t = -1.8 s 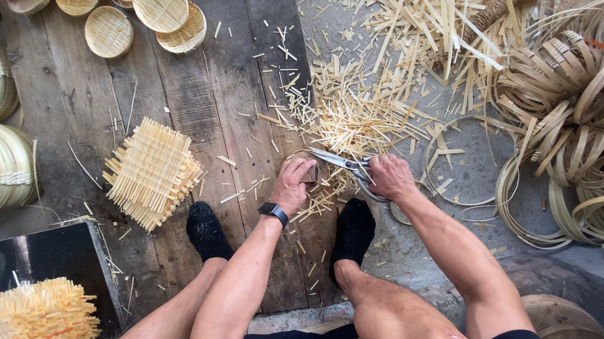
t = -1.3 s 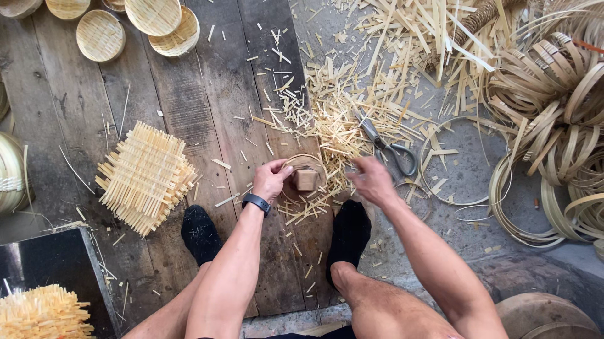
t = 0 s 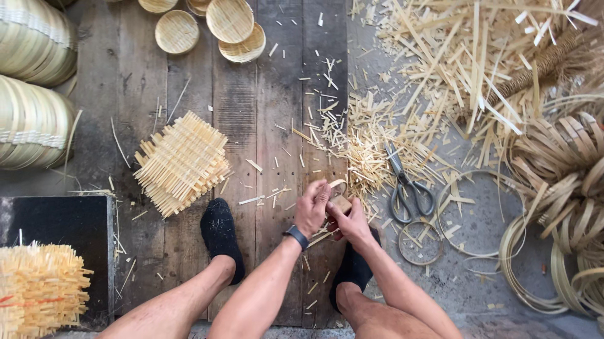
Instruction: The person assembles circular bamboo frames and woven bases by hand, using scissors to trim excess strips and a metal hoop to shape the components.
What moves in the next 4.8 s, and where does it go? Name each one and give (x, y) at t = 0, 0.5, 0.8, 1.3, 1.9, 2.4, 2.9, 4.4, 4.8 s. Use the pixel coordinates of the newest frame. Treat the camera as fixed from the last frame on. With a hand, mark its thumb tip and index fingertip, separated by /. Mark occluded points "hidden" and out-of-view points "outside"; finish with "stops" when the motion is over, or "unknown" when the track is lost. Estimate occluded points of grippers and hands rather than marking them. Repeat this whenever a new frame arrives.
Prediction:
round wooden mold with block handle: (339, 204) (347, 205) (334, 205) (309, 190) (309, 188) (307, 188) (307, 188) hidden hidden
small round woven bamboo dish: (333, 193) (273, 185) (140, 15) stops
woven bamboo piece: (184, 159) (184, 159) (184, 159) (184, 159) (180, 147) (187, 158) (158, 129) (313, 192) (313, 192)
small thin bamboo ring: (420, 243) (420, 243) (420, 243) (420, 243) (420, 243) (420, 243) (420, 243) (432, 221) (454, 211)
left hand: (329, 189)/(328, 184) (244, 152)/(259, 155) (277, 165)/(280, 171) (230, 165)/(209, 149) (182, 165)/(183, 167) (181, 182)/(173, 182) (140, 156)/(139, 156) (281, 170)/(249, 156) (346, 199)/(345, 190)
right hand: (329, 204)/(339, 204) (357, 201)/(353, 202) (344, 199)/(337, 200) (326, 199)/(322, 201) (331, 201)/(328, 208) (336, 202)/(328, 207) (337, 200)/(330, 204) (443, 221)/(454, 217) (446, 215)/(452, 216)

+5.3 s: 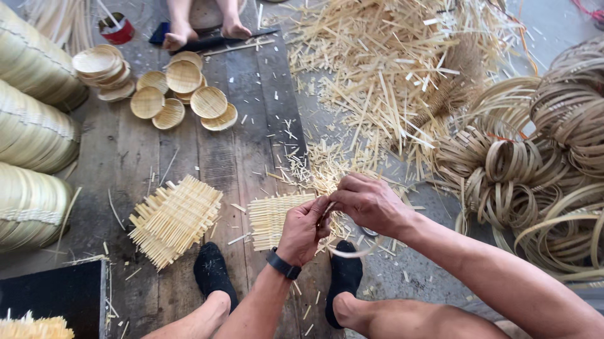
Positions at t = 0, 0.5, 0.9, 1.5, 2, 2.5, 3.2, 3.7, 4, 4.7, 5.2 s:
woven bamboo piece: (279, 220) (279, 220) (279, 220) (279, 220) (279, 220) (279, 220) (279, 220) (279, 220) (294, 204) (294, 203) (292, 208)
small thin bamboo ring: (347, 231) (332, 246) (295, 194) (286, 205) (290, 205) (291, 211) stops
left hand: (322, 201)/(332, 204) (292, 186)/(302, 220) (256, 183)/(278, 191) (275, 194)/(269, 206) (270, 206)/(269, 208) (273, 216)/(269, 214) (274, 220)/(271, 218) (273, 219)/(270, 216) (285, 200)/(285, 196) (290, 195)/(290, 196) (290, 196)/(288, 196)
right hand: (336, 210)/(329, 196) (311, 215)/(315, 210) (301, 180)/(301, 184) (303, 192)/(315, 203) (309, 204)/(312, 205) (311, 205)/(312, 204) (310, 210)/(312, 208) (310, 209)/(312, 208) (297, 226)/(299, 238) (304, 199)/(310, 206) (330, 175)/(336, 189)

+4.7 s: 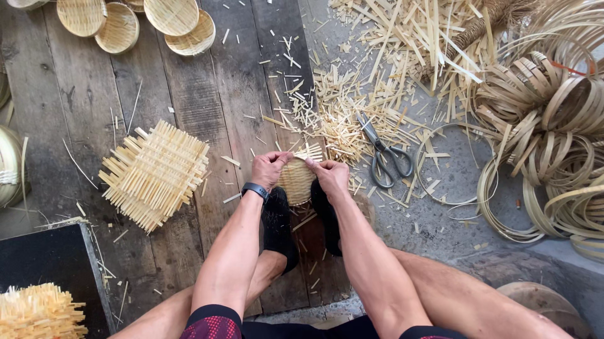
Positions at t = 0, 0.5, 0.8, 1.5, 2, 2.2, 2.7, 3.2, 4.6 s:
metal scissors: (379, 147) (379, 147) (379, 147) (389, 190) (374, 167) (354, 176) (346, 168) stops
round wooden mold with block handle: hidden hidden (290, 158) (291, 169) (297, 171) (304, 168) (310, 174) (311, 174) (304, 177)
woven bamboo piece: (296, 176) (291, 177) (293, 159) (289, 172) (295, 170) (301, 167) (306, 171) (307, 173) (301, 176)
small thin bamboo ring: (296, 179) (292, 179) (294, 161) (291, 170) (297, 170) (303, 167) (308, 172) (309, 173) (303, 176)
heap of bamboo offcuts: (346, 121) (346, 121) (346, 121) (346, 121) (395, 72) (400, 70) stops
left hand: (290, 155)/(290, 154) (289, 156)/(287, 153) (288, 181)/(289, 179) (296, 179)/(300, 160) (308, 182)/(295, 163) (310, 180)/(304, 160) (312, 182)/(306, 160) (304, 180)/(320, 163) (310, 189)/(308, 167)
right hand: (308, 162)/(314, 169) (341, 135)/(348, 153) (407, 144)/(420, 145) (389, 206)/(390, 198) (365, 172)/(379, 174) (354, 192)/(371, 179) (361, 178)/(372, 168) stops

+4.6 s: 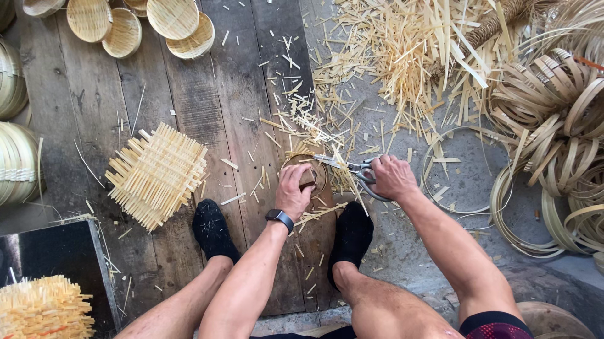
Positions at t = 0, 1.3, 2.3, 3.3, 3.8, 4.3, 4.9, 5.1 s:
metal scissors: (353, 168) (359, 166) (379, 146) stops
round wooden mold with block handle: (305, 176) (302, 177) (313, 186) (308, 183) (311, 193) (330, 193) (295, 179) (295, 178)
woven bamboo piece: (304, 173) (302, 175) (313, 183) (308, 183) (308, 188) (171, 63) outside outside
small thin bamboo ring: (304, 174) (302, 176) (313, 183) (308, 183) (309, 187) (169, 63) hidden hidden
left hand: (311, 188)/(308, 166) (309, 193)/(310, 170) (301, 177)/(299, 167) (296, 191)/(300, 189) (297, 180)/(301, 177) (234, 147)/(241, 138) (239, 169)/(227, 158) (194, 185)/(175, 173)
right hand: (367, 175)/(380, 166) (367, 173)/(381, 167) (345, 157)/(350, 151) (326, 181)/(331, 185) (307, 192)/(319, 188) (337, 183)/(332, 180) (311, 186)/(310, 189) (313, 186)/(311, 191)

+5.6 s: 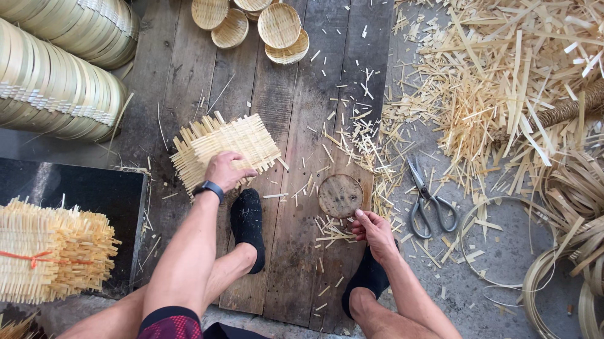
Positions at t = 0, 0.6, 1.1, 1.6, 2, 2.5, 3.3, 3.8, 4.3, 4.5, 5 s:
square woven bamboo mat: (236, 147) (216, 133) (210, 136) (253, 105) (346, 191) (343, 191) (353, 183) (355, 182) (355, 183) (355, 182) (355, 192)
bunch of small bamboo rings: hidden hidden hidden hidden outside outside outside outside (542, 232) (521, 236) (521, 236)
small thin bamboo ring: hidden hidden hidden hidden hidden hidden hidden hidden hidden (602, 273) (544, 239)
left hand: (252, 172)/(239, 160) (205, 153)/(203, 153) (192, 159)/(188, 159) (229, 123)/(206, 112) (320, 190)/(316, 179) (321, 193)/(311, 181) (348, 216)/(361, 194) (347, 216)/(363, 192) (351, 217)/(366, 192) (350, 216)/(366, 192) (397, 202)/(399, 176)
right hand: (360, 212)/(355, 217) (364, 214)/(356, 217) (366, 215)/(357, 217) (371, 210)/(365, 212) (373, 200)/(371, 198) (366, 201)/(369, 200) (504, 211)/(515, 212) outside (506, 255)/(519, 251) (559, 274)/(580, 273) (564, 259)/(572, 252)

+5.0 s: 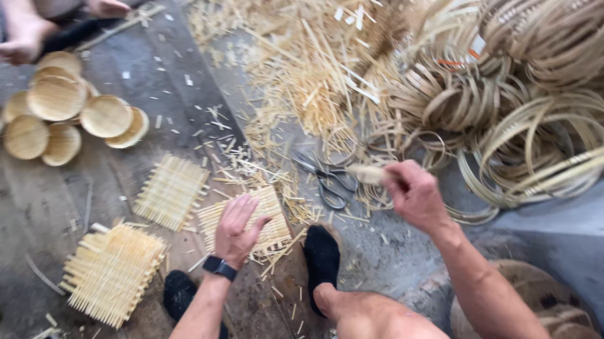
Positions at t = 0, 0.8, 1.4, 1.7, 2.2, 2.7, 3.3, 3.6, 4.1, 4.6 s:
small thin bamboo ring: (370, 174) (268, 270) (227, 226) (215, 221) (228, 230) (233, 221) (252, 215) (250, 213) (257, 214) (257, 216)
left hand: (270, 215)/(258, 194) (201, 213)/(223, 249) (173, 217)/(204, 211) (157, 223)/(180, 220) (194, 205)/(201, 216) (196, 207)/(203, 207) (231, 220)/(226, 220) (231, 218)/(225, 216) (237, 220)/(233, 219) (235, 219)/(232, 220)
right hand: (388, 180)/(388, 172) (240, 243)/(235, 237) (243, 188)/(235, 194) (252, 183)/(237, 194) (233, 187)/(245, 204) (245, 195)/(247, 198) (270, 201)/(271, 198) (267, 200)/(269, 196) (273, 203)/(277, 198) (274, 205)/(277, 200)

